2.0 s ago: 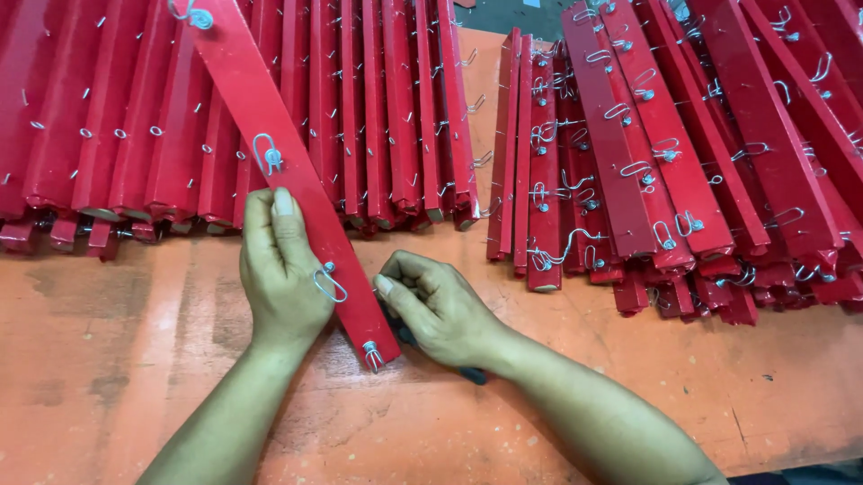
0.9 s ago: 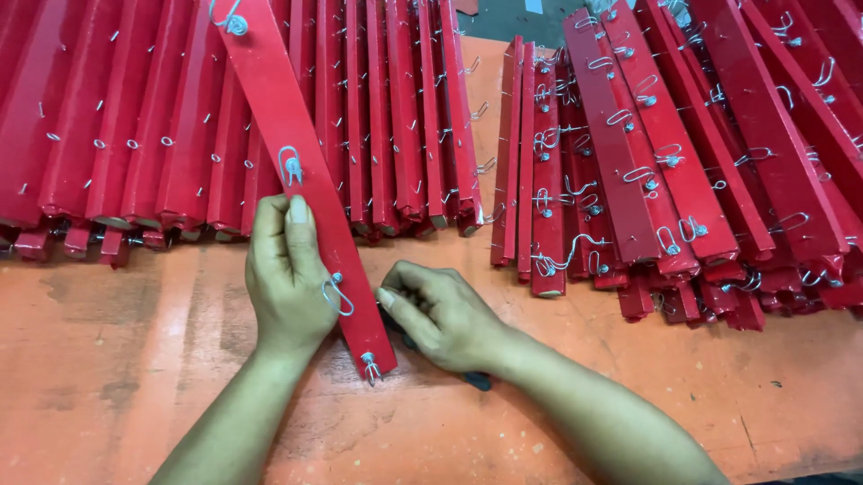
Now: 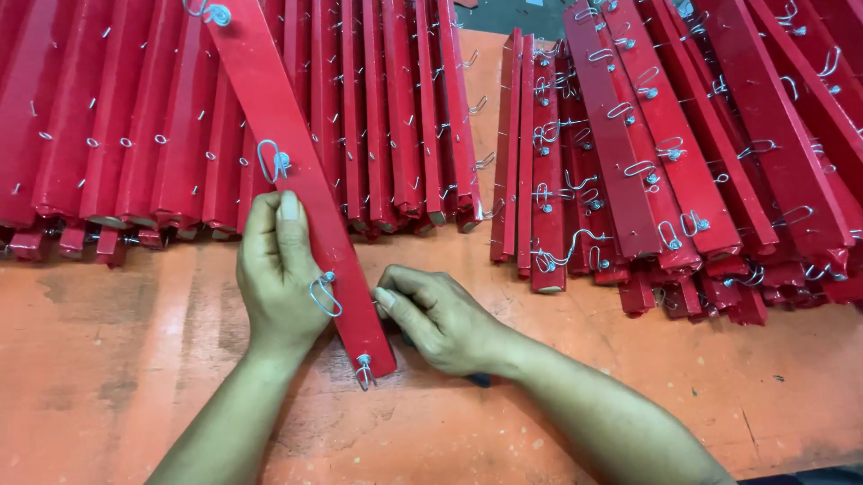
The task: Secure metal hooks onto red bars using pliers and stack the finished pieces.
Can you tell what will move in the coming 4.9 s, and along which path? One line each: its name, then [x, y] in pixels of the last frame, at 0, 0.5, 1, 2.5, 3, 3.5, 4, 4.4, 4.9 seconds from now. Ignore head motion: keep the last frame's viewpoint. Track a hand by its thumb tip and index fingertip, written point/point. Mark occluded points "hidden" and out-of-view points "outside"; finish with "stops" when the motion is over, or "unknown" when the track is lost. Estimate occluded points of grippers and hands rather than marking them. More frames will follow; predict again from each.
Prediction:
red bar with metal hooks: [298, 191] [302, 191] [316, 196] [305, 191] [314, 194] [301, 189] [308, 192] [297, 188] [309, 192]
left hand: [284, 202]/[311, 226] [293, 200]/[315, 218] [304, 204]/[316, 219] [294, 196]/[315, 215] [303, 203]/[321, 219] [289, 194]/[312, 219] [297, 200]/[317, 219] [286, 194]/[305, 215] [301, 201]/[317, 220]
right hand: [383, 293]/[383, 315] [382, 287]/[383, 309] [382, 289]/[384, 297] [380, 291]/[389, 310] [386, 287]/[390, 315] [383, 306]/[382, 305] [387, 294]/[386, 321] [384, 299]/[379, 294] [382, 291]/[388, 319]

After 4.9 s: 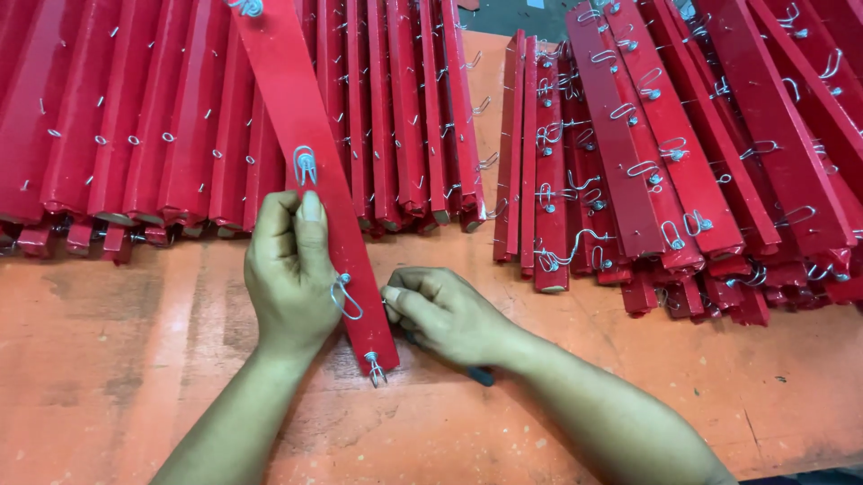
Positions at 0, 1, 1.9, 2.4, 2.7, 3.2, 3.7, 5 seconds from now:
left hand: [308, 200]/[323, 220] [293, 192]/[313, 214] [302, 198]/[320, 216] [291, 186]/[311, 209] [293, 189]/[316, 214] [285, 189]/[311, 213] [288, 191]/[312, 213] [318, 199]/[329, 214]
right hand: [387, 291]/[393, 319] [392, 293]/[385, 292] [389, 293]/[376, 309] [401, 275]/[388, 262] [409, 324]/[388, 293] [399, 304]/[382, 288] [396, 295]/[381, 285] [389, 286]/[393, 312]

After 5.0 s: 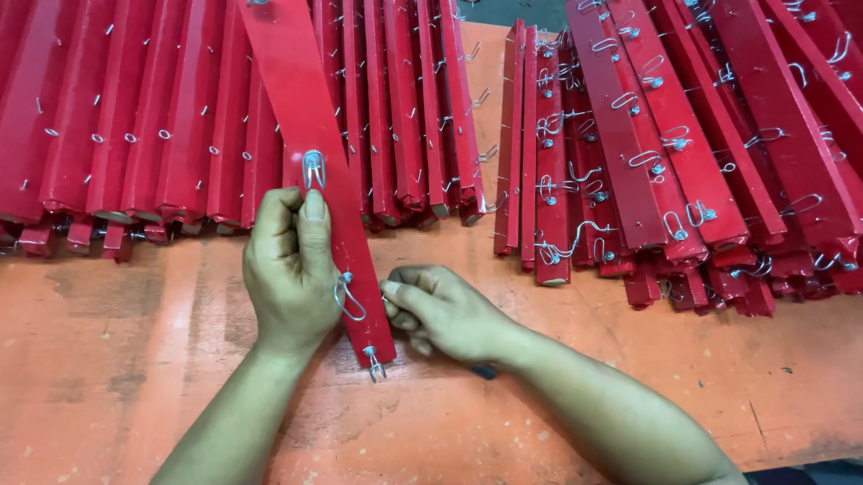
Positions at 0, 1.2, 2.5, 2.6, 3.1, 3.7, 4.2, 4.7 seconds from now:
left hand: [307, 201]/[320, 216] [296, 196]/[313, 212] [298, 192]/[314, 210] [306, 194]/[318, 209] [304, 190]/[329, 214] [302, 188]/[319, 214] [296, 183]/[317, 203] [303, 189]/[324, 212]
right hand: [384, 287]/[388, 313] [385, 280]/[387, 306] [380, 286]/[384, 312] [381, 286]/[385, 312] [406, 308]/[385, 296] [388, 288]/[390, 311] [386, 281]/[379, 292] [386, 285]/[383, 296]

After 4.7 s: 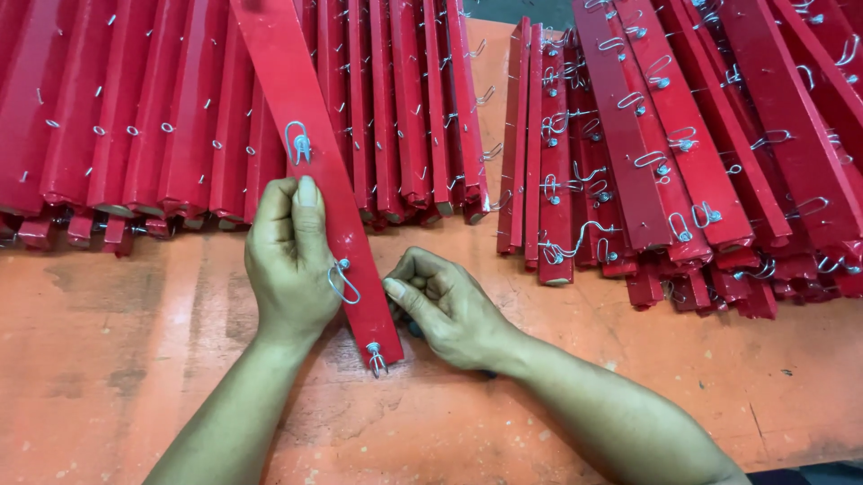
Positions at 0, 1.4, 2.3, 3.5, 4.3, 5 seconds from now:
red bar with metal hooks: [318, 182] [407, 293] [414, 317] [398, 328] [413, 333] [418, 339]
left hand: [306, 186]/[327, 210] [318, 191]/[305, 137] [355, 197]/[353, 165] [359, 223]/[369, 192] [424, 246]/[410, 204] [430, 249]/[421, 210]
right hand: [389, 285]/[385, 295] [408, 311]/[390, 290] [399, 320]/[389, 254] [362, 316]/[344, 336] [422, 191]/[402, 192] [452, 178]/[428, 193]

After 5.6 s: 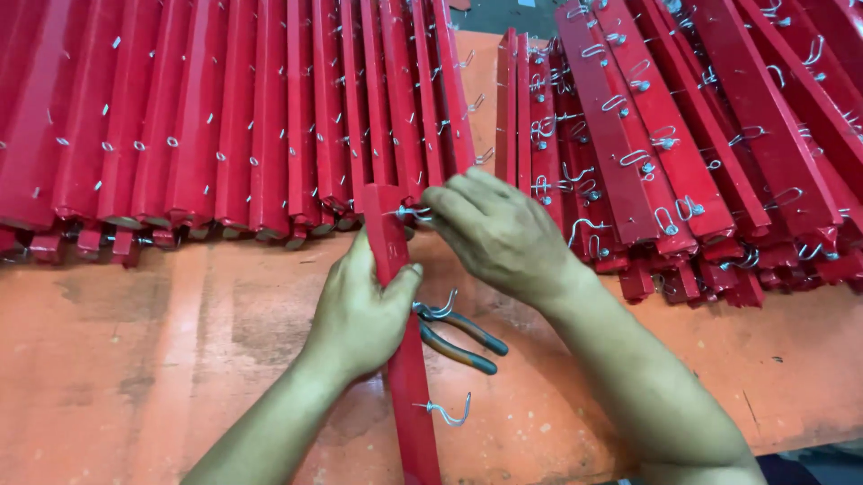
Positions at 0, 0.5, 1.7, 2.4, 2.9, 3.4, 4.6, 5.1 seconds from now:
red bar with metal hooks: [406, 348] [410, 352] [419, 355] [421, 351] [423, 355] [418, 355] stops
left hand: [413, 266]/[405, 238] [419, 272]/[415, 247] [426, 275]/[421, 258] [427, 274]/[420, 253] [430, 276]/[424, 260] [425, 281]/[419, 256] [416, 285]/[407, 247] [421, 276]/[417, 238]
right hand: [423, 216]/[420, 200] [423, 227]/[431, 220] [419, 219]/[419, 227] [420, 226]/[423, 226] [429, 223]/[432, 222] [416, 212]/[417, 247] [434, 201]/[436, 249] [427, 227]/[444, 228]

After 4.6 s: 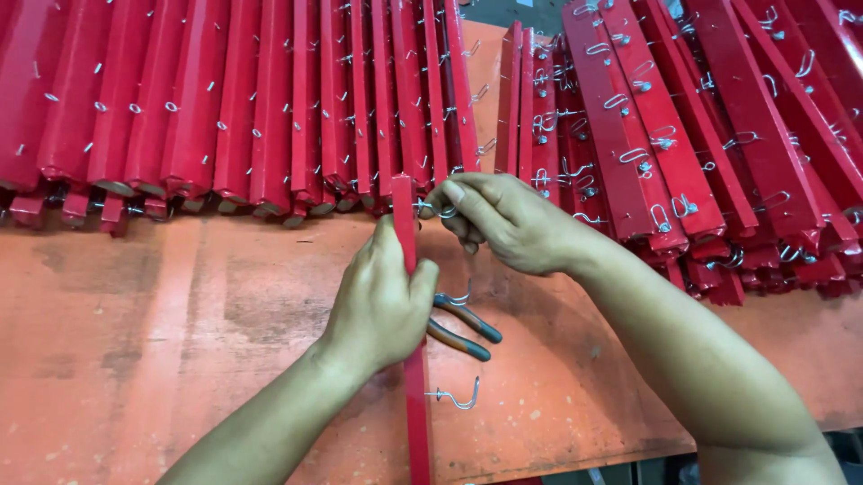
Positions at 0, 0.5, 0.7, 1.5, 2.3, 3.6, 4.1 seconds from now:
left hand: [419, 267]/[411, 229] [427, 256]/[423, 219] [427, 255]/[431, 220] [430, 249]/[426, 242] [428, 250]/[428, 240] [419, 221]/[430, 213] [416, 218]/[424, 198]
right hand: [448, 179]/[447, 229] [440, 205]/[455, 209] [442, 183]/[452, 221] [434, 174]/[454, 197] [399, 149]/[401, 198] [443, 299]/[442, 281] [435, 292]/[443, 287]

